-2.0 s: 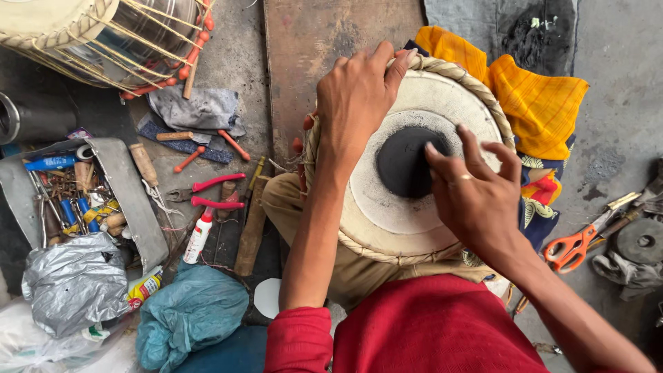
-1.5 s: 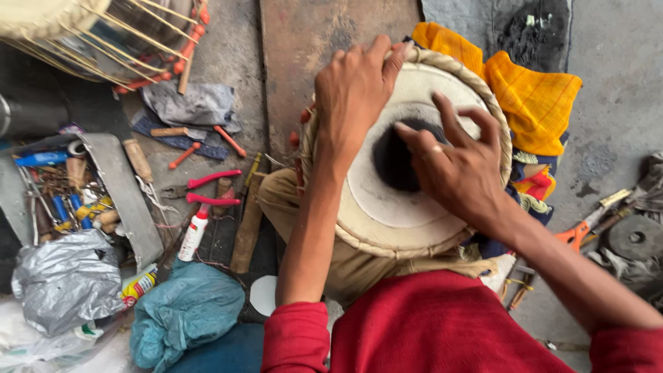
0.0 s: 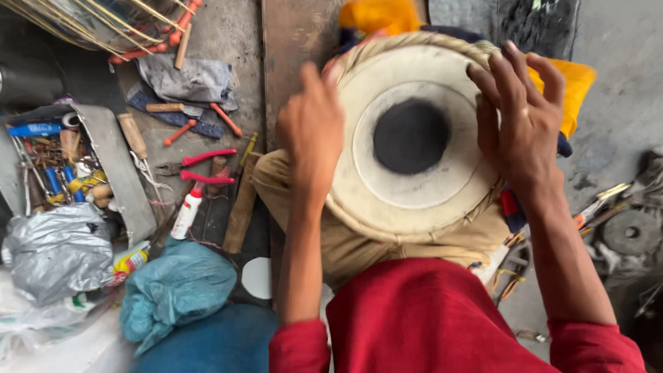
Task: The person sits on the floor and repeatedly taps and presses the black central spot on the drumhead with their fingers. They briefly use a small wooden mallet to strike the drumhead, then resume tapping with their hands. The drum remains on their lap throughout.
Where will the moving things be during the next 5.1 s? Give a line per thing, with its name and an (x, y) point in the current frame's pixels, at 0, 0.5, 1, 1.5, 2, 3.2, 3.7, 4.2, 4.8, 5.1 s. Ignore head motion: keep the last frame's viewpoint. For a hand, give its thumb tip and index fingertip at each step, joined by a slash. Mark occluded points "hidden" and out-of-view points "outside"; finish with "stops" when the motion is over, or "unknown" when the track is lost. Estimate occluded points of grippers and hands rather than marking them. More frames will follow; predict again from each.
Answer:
left hand: (324, 70)/(313, 78) (387, 31)/(377, 43) (395, 22)/(381, 40) (394, 22)/(378, 37) (395, 22)/(379, 41) (393, 21)/(378, 37) (396, 20)/(378, 40) (392, 22)/(376, 42) stops
right hand: (480, 92)/(472, 69) (423, 179)/(404, 156) (421, 142)/(403, 115) (409, 166)/(392, 149) (425, 179)/(408, 160) (411, 152)/(391, 132) (413, 174)/(388, 160) (429, 172)/(411, 151) (436, 144)/(429, 125) (421, 143)/(417, 117)

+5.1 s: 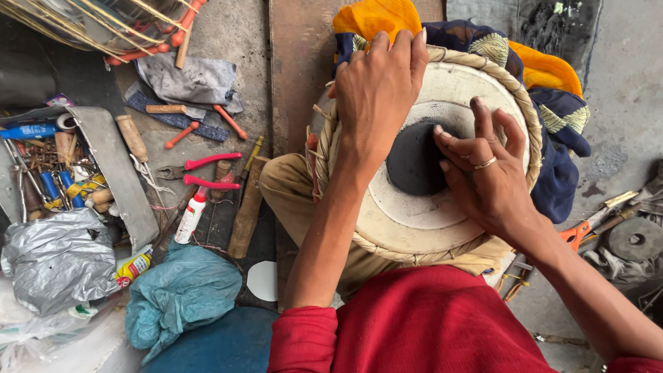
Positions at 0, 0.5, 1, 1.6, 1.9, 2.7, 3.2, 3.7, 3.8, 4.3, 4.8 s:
right hand: (444, 160)/(443, 134) (465, 159)/(459, 136) (430, 171)/(414, 151) (445, 169)/(421, 143) (434, 193)/(418, 177) (432, 189)/(411, 171) (445, 178)/(432, 158) (424, 163)/(406, 149) (437, 162)/(417, 138) (429, 176)/(416, 164) (436, 192)/(429, 173)

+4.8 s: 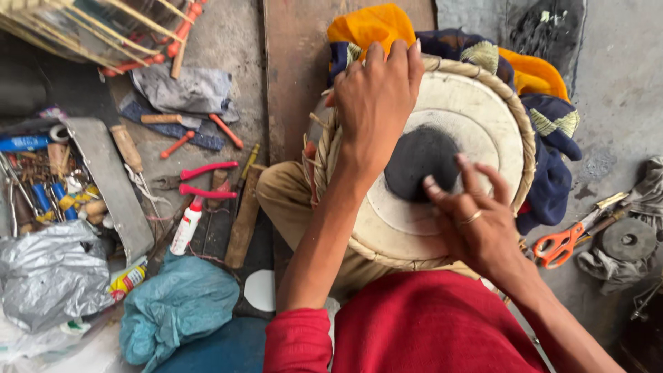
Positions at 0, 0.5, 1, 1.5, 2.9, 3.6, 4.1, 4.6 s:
tabla drum with black centre spot: (424, 163) (421, 163) (423, 161) (423, 163) (409, 157) (417, 207) (425, 225) (407, 172)
yellow and navy patterned cloth: (539, 104) (539, 104) (539, 104) (539, 104) (527, 98) (515, 49) (548, 40) (585, 31)
left hand: (416, 44)/(394, 63) (412, 50)/(393, 65) (412, 47)/(392, 61) (412, 51)/(392, 63) (402, 44)/(388, 52) (395, 124)/(388, 118) (399, 170)/(395, 160) (365, 67)/(355, 81)
right hand: (435, 197)/(428, 178) (452, 162)/(447, 140) (430, 164)/(414, 142) (447, 223)/(449, 193) (527, 130)/(527, 122) outside unknown

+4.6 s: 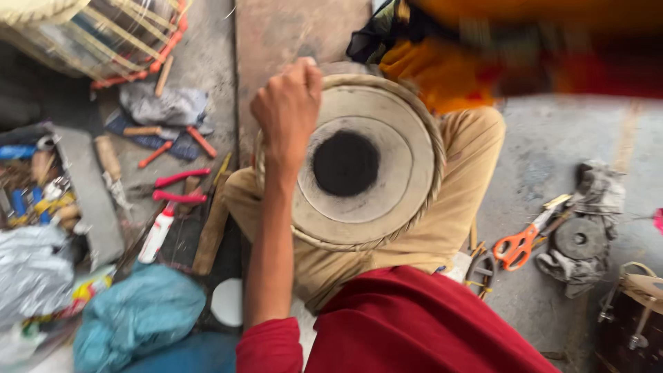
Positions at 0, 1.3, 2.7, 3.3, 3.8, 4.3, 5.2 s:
tabla drum with black centre spot: (350, 161) (347, 118) (322, 101) (360, 87) (351, 100) (347, 104) (353, 97)
yellow and navy patterned cloth: (497, 52) (457, 202) (457, 188) (457, 188) (457, 188) (437, 199) (449, 189)
small smooth black stone: hidden hidden hidden hidden (339, 235) (322, 261) hidden
left hand: (304, 67)/(301, 83) (243, 59)/(250, 88) (373, 181)/(376, 165) (372, 191)/(378, 173) (348, 237)/(336, 234) (323, 248)/(314, 251) (347, 229)/(332, 215)
right hand: outside (347, 246)/(342, 231) (386, 144)/(418, 102) (418, 135)/(451, 97) (410, 156)/(447, 123) (402, 159)/(417, 117) (409, 126)/(460, 84)

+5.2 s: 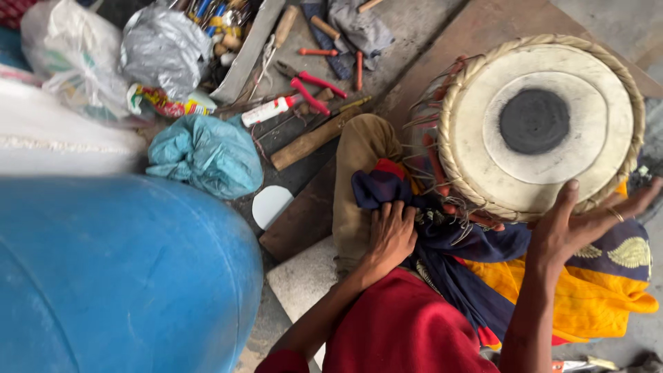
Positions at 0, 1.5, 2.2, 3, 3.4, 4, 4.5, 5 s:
tabla drum with black centre spot: (534, 131) (574, 149) (540, 127) (542, 123) (549, 118) (548, 120) (534, 120) (536, 119)
left hand: (411, 230)/(409, 210) (599, 202)/(596, 157) (446, 159)/(443, 127) (454, 160)/(450, 127) (455, 160)/(453, 128) (447, 159)/(446, 124) (430, 161)/(427, 122) (388, 154)/(380, 131)
right hand: (563, 189)/(647, 189) (647, 233)/outside (531, 286)/(535, 283) (560, 249)/(566, 245) (578, 213)/(580, 207) (479, 310)/(510, 310) (507, 337)/(541, 360) (499, 345)/outside

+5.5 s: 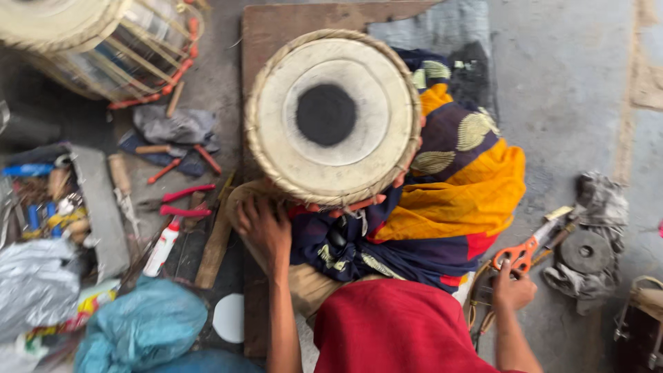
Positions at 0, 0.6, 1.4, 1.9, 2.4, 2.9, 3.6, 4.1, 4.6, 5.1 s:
long wooden-handled metal tool: (560, 235) (568, 224) (558, 226) (554, 223) (622, 173) (486, 158) (404, 126) (396, 122) (402, 112) (403, 86)
left hand: (279, 206)/(264, 197) (279, 205)/(264, 194) (278, 204)/(266, 195) (278, 204)/(263, 196) (279, 207)/(273, 201) (398, 201)/(397, 190) (330, 153)/(304, 133) (269, 115)/(248, 96) stops
right hand: (495, 253)/(509, 266) (553, 227)/(561, 237) (550, 229)/(563, 235) (541, 234)/(551, 236) (602, 182)/(617, 179) (516, 153)/(529, 132) (424, 135)/(395, 123) (407, 136)/(372, 120) (411, 124)/(373, 113) (411, 108)/(379, 97)

